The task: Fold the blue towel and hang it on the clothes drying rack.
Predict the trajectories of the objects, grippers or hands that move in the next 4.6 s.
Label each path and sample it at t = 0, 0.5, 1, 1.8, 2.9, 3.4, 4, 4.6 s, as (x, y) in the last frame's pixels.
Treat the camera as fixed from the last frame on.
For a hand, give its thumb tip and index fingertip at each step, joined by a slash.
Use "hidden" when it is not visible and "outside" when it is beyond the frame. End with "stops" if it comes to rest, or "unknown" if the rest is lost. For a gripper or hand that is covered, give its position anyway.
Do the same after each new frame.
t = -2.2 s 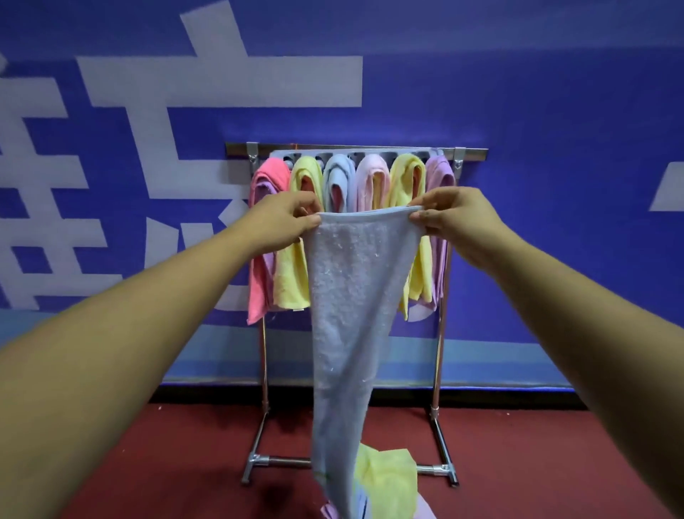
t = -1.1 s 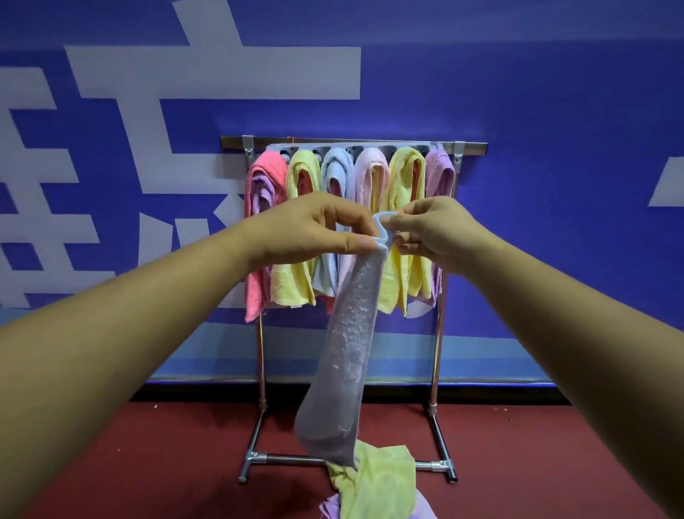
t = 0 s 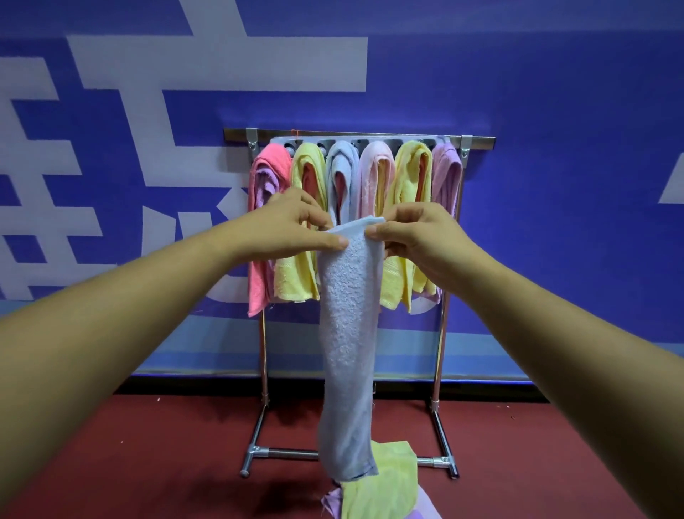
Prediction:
light blue striped towel: (349, 348) (336, 367) (353, 364) (351, 357) (364, 350) (345, 346) (420, 292) (451, 250)
left hand: (354, 245)/(328, 254) (343, 242)/(330, 239) (345, 214)/(332, 214) (353, 233)/(341, 227) (362, 383)/(359, 377) (383, 270)/(395, 262) (417, 249)/(418, 258) (451, 185)/(450, 194)
right hand: (366, 234)/(373, 235) (375, 238)/(392, 240) (367, 223)/(362, 216) (370, 225)/(366, 226) (424, 207)/(425, 207) (400, 288)/(398, 297) (440, 211)/(445, 216) (490, 149)/(471, 158)

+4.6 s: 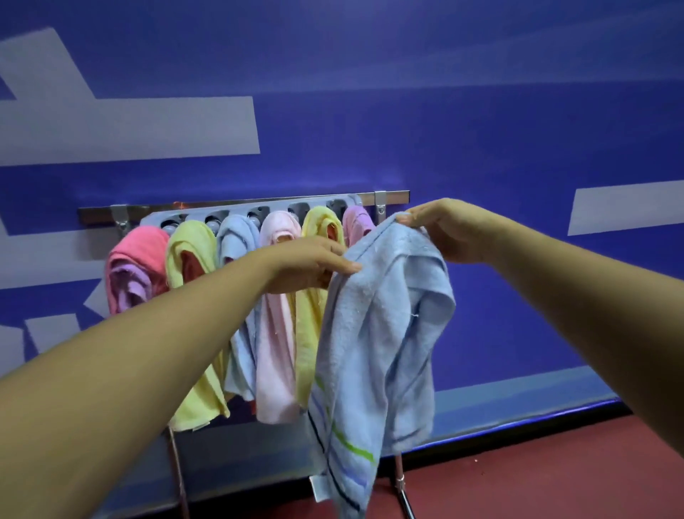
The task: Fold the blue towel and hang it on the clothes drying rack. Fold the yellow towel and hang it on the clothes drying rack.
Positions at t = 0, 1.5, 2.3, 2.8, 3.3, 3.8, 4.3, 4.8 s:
light blue striped towel: (379, 332) (364, 302) (365, 284) (360, 328) stops
left hand: (361, 271)/(363, 275) (368, 253)/(356, 214) (368, 406)/(369, 394) outside outside outside outside outside
right hand: (398, 224)/(379, 235) (373, 204)/(365, 219) (369, 315)/(374, 331) (355, 500)/(363, 494) outside outside outside (291, 505)/(290, 514)

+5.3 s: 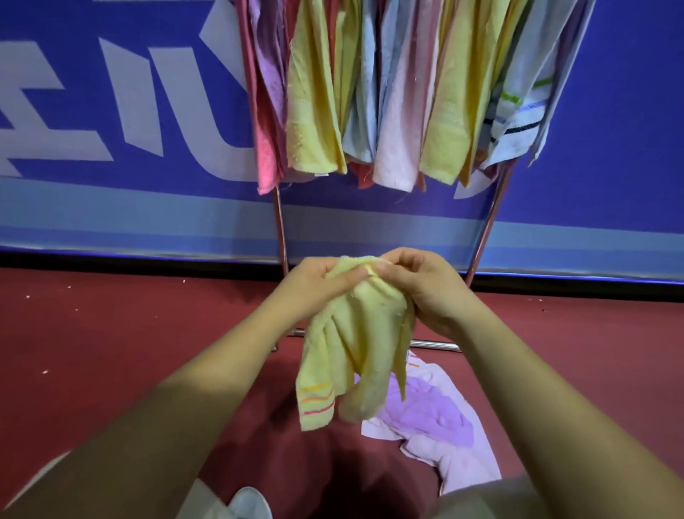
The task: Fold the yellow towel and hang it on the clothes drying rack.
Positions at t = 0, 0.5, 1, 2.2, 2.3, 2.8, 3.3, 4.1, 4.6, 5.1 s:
yellow striped towel: (355, 337) (355, 316) (339, 326) (359, 316) (353, 315) (348, 323) (347, 321) (348, 325) (345, 316) (361, 254)
left hand: (369, 275)/(367, 280) (332, 265)/(326, 258) (319, 232)/(322, 247) (348, 243)/(347, 256) (336, 234)/(339, 255) (290, 234)/(295, 249) (329, 263)/(337, 263) (336, 278)/(334, 287) (312, 255)/(316, 255) (294, 79)/(308, 65)
right hand: (373, 267)/(374, 272) (376, 260)/(369, 274) (377, 337)/(386, 336) (379, 263)/(385, 272) (370, 285)/(376, 289) (410, 290)/(407, 291) (382, 288)/(370, 275) (389, 310)/(403, 313) (396, 265)/(400, 273) (463, 70)/(458, 72)

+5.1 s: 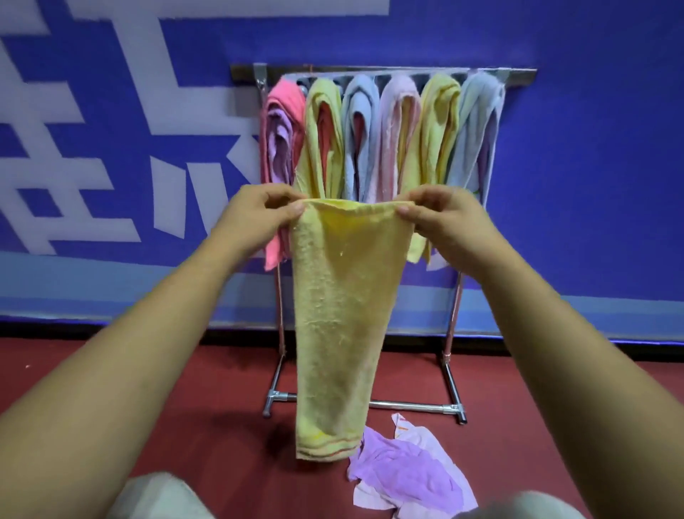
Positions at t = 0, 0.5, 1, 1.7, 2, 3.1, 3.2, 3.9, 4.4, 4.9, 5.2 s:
yellow striped towel: (342, 316) (366, 330) (388, 328) (372, 343) (353, 331) (370, 309) (373, 312) (372, 300) (331, 275) (328, 279) (344, 248)
left hand: (301, 208)/(310, 202) (326, 186)/(320, 196) (361, 211)/(386, 219) (404, 215)/(411, 220) (375, 172)/(370, 176) (373, 163)/(377, 146) (372, 160)/(378, 156) (362, 302)/(362, 283) (310, 253)/(322, 250) (353, 199)/(362, 203) (341, 185)/(352, 192)
right hand: (399, 208)/(396, 209) (438, 196)/(438, 185) (437, 169)/(439, 175) (400, 181)/(404, 176) (372, 178)/(369, 190) (405, 162)/(412, 160) (403, 170)/(407, 160) (388, 142)/(384, 144) (464, 198)/(474, 195) (360, 197)/(345, 210) (336, 174)/(345, 200)

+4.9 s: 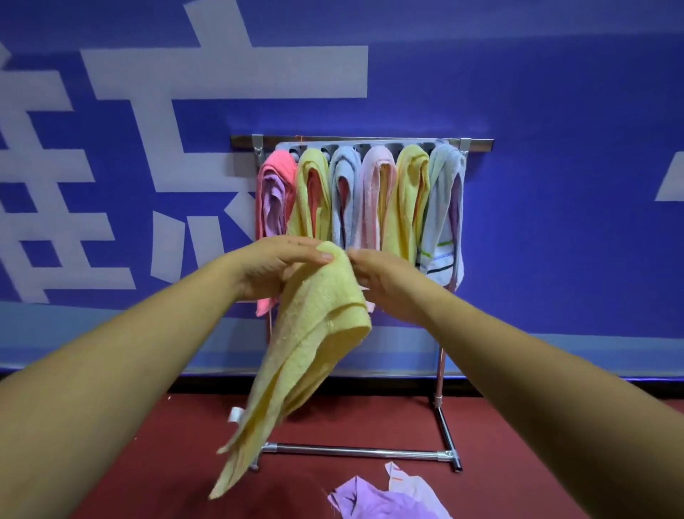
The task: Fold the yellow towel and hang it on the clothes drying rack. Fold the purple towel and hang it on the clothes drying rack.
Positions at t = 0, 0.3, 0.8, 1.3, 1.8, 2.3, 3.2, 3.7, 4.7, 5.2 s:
yellow striped towel: (315, 326) (330, 302) (343, 269) (445, 216) (434, 199) (423, 220) (423, 230) (433, 229) stops
purple towel: (374, 503) (374, 503) (374, 503) (374, 503) (374, 503) (374, 503) (374, 503) (374, 503) outside (385, 490)
left hand: (335, 259)/(343, 260) (325, 247)/(335, 251) (355, 207)/(362, 216) (437, 179)/(441, 184) (451, 141)/(447, 137) (432, 148)/(437, 143) (463, 166)/(437, 159) (429, 289)/(421, 282) outside/(360, 500) (351, 462)/(358, 458)
right hand: (343, 255)/(330, 265) (321, 238)/(330, 257) (387, 204)/(380, 219) (481, 152)/(473, 161) (482, 138)/(481, 142) (459, 155)/(458, 154) (470, 149)/(449, 167) (462, 286)/(465, 285) (393, 505)/(399, 505) (390, 467)/(395, 462)

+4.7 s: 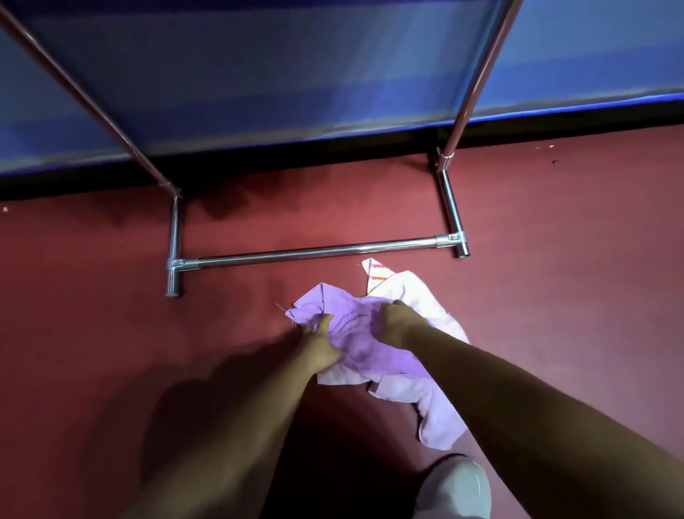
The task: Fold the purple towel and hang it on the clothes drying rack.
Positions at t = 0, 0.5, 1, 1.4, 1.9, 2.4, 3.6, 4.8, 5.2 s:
left hand: (345, 351)/(329, 315) (306, 302)/(315, 303) unknown

